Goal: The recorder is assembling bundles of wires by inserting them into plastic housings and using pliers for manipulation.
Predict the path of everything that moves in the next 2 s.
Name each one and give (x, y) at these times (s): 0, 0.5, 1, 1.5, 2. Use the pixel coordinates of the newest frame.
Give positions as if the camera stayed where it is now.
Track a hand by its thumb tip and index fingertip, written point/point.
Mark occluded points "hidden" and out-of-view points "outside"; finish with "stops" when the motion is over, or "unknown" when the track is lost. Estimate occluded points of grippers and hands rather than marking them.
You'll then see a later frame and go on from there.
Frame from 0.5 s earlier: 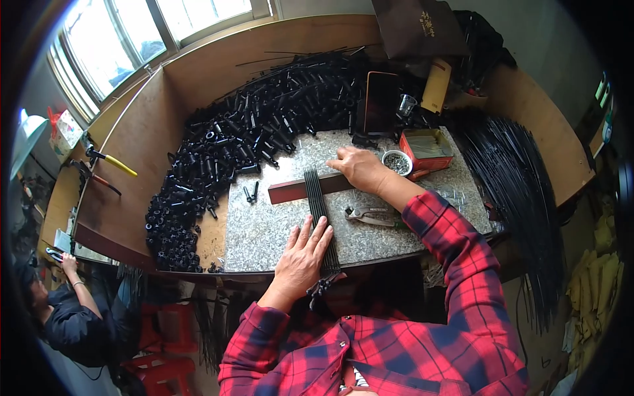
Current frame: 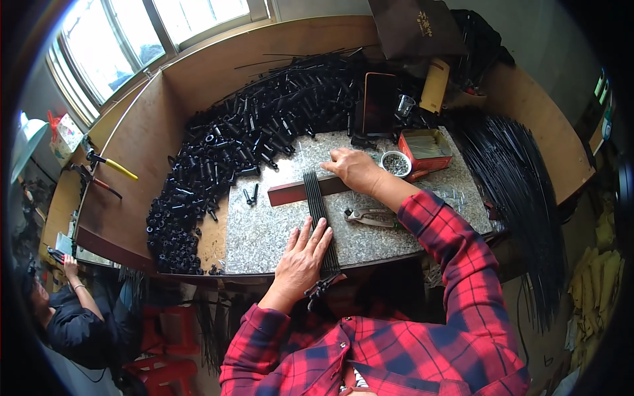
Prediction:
right hand: (337, 167)/(324, 164) (332, 167)/(319, 162) (333, 166)/(322, 162) (333, 166)/(319, 163) (410, 131)/(406, 131)

